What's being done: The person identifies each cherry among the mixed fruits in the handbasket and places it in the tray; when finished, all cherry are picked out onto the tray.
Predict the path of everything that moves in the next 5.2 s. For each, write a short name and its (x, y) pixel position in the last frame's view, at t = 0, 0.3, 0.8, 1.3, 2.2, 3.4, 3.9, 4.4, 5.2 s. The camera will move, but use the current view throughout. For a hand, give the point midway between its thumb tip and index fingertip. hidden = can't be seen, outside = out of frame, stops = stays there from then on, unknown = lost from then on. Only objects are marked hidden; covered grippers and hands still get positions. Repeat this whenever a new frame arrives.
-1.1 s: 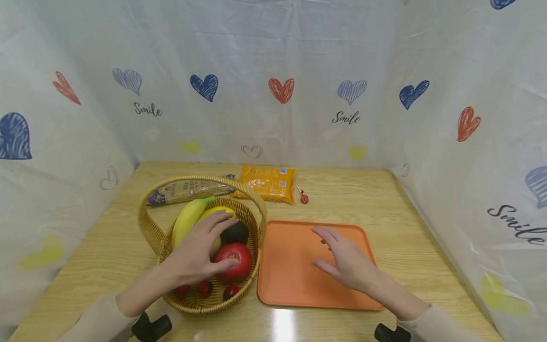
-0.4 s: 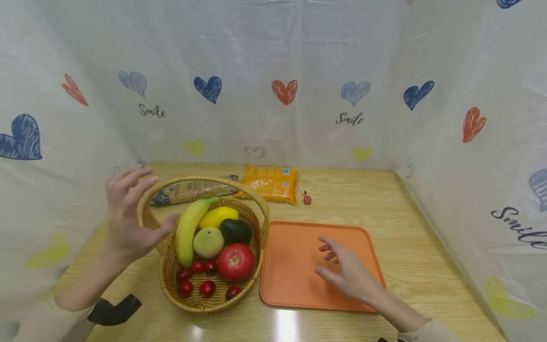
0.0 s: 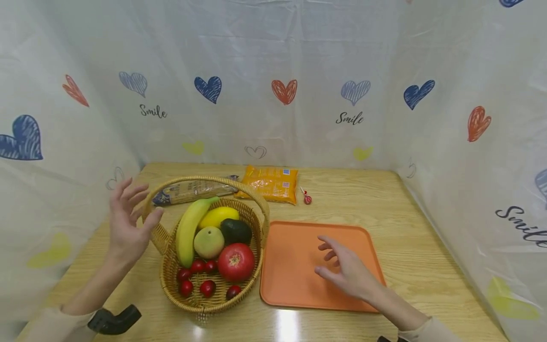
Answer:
red cherry: (207, 288) (207, 288) (207, 288) (207, 288) (207, 288) hidden hidden (221, 266) (324, 229)
right hand: (315, 254) (314, 255) (310, 265) (275, 264) (210, 274) unknown

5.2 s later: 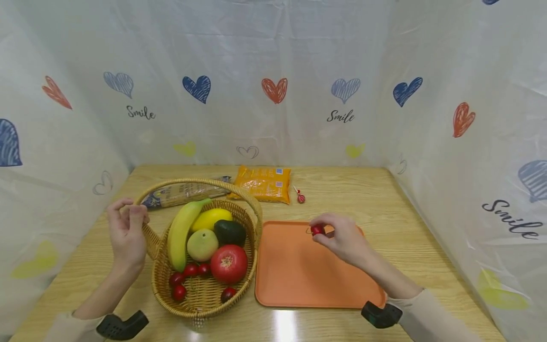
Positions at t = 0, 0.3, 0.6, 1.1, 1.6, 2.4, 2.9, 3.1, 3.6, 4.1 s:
red cherry: (317, 230) (340, 223) (346, 224) (348, 231) (346, 237) (342, 240) stops
right hand: (308, 235) (332, 227) (339, 227) (341, 235) (338, 240) (340, 224) (315, 229) (297, 236) (239, 251) (182, 273)

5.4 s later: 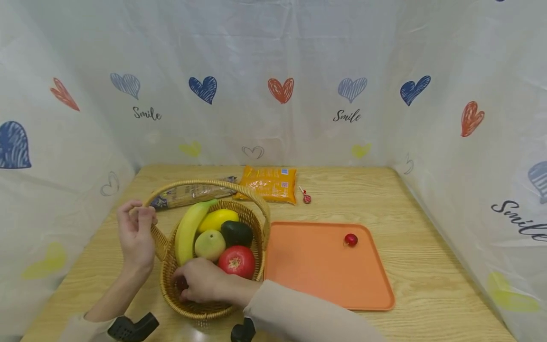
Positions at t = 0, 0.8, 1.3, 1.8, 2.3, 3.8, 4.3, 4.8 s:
red cherry: (181, 282) (184, 287) (188, 276) (210, 269) (265, 248) (332, 224) (326, 234) (322, 238)
right hand: (171, 294) (180, 302) (180, 285) (201, 274) (254, 250) (323, 225) (317, 236) (316, 240)

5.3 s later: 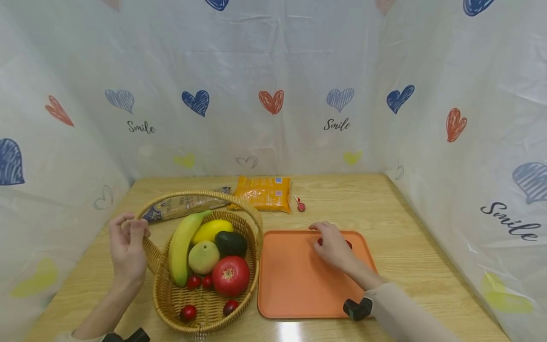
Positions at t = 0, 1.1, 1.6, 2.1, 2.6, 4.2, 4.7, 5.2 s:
red cherry: (188, 313) (188, 313) (188, 313) (188, 313) (188, 313) hidden hidden (184, 291)
right hand: (309, 238) (230, 273) (186, 284) (167, 293) (176, 290) unknown

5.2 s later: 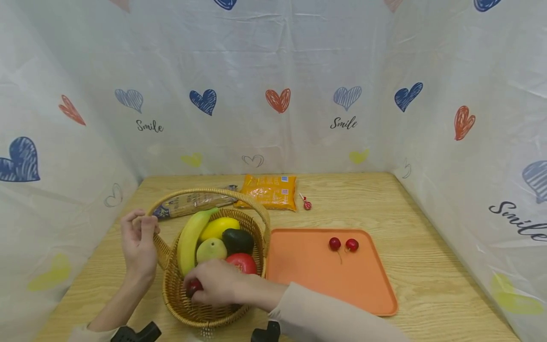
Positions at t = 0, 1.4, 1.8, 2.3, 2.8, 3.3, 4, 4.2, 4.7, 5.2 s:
red cherry: (194, 287) (256, 244) (282, 224) (297, 213) (302, 216) (300, 222) (298, 233) (299, 234) (299, 242) (296, 245)
right hand: (184, 299) (246, 251) (273, 227) (290, 214) (295, 216) (293, 224) (290, 237) (290, 240) (292, 248) (290, 251)

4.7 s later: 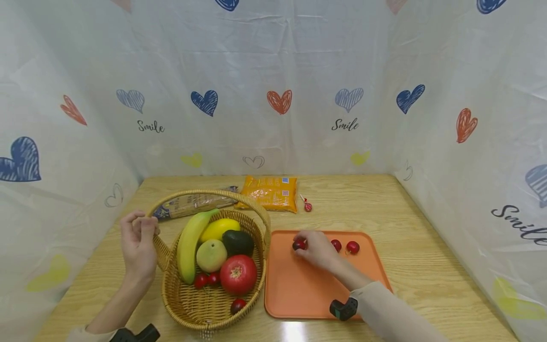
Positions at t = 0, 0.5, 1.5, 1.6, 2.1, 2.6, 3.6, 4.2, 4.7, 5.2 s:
red cherry: (299, 244) (297, 247) (297, 256) stops
right hand: (292, 250) (290, 252) (293, 242) (293, 241) (285, 248) (271, 262) (212, 281) (212, 288) (214, 255) (185, 292)

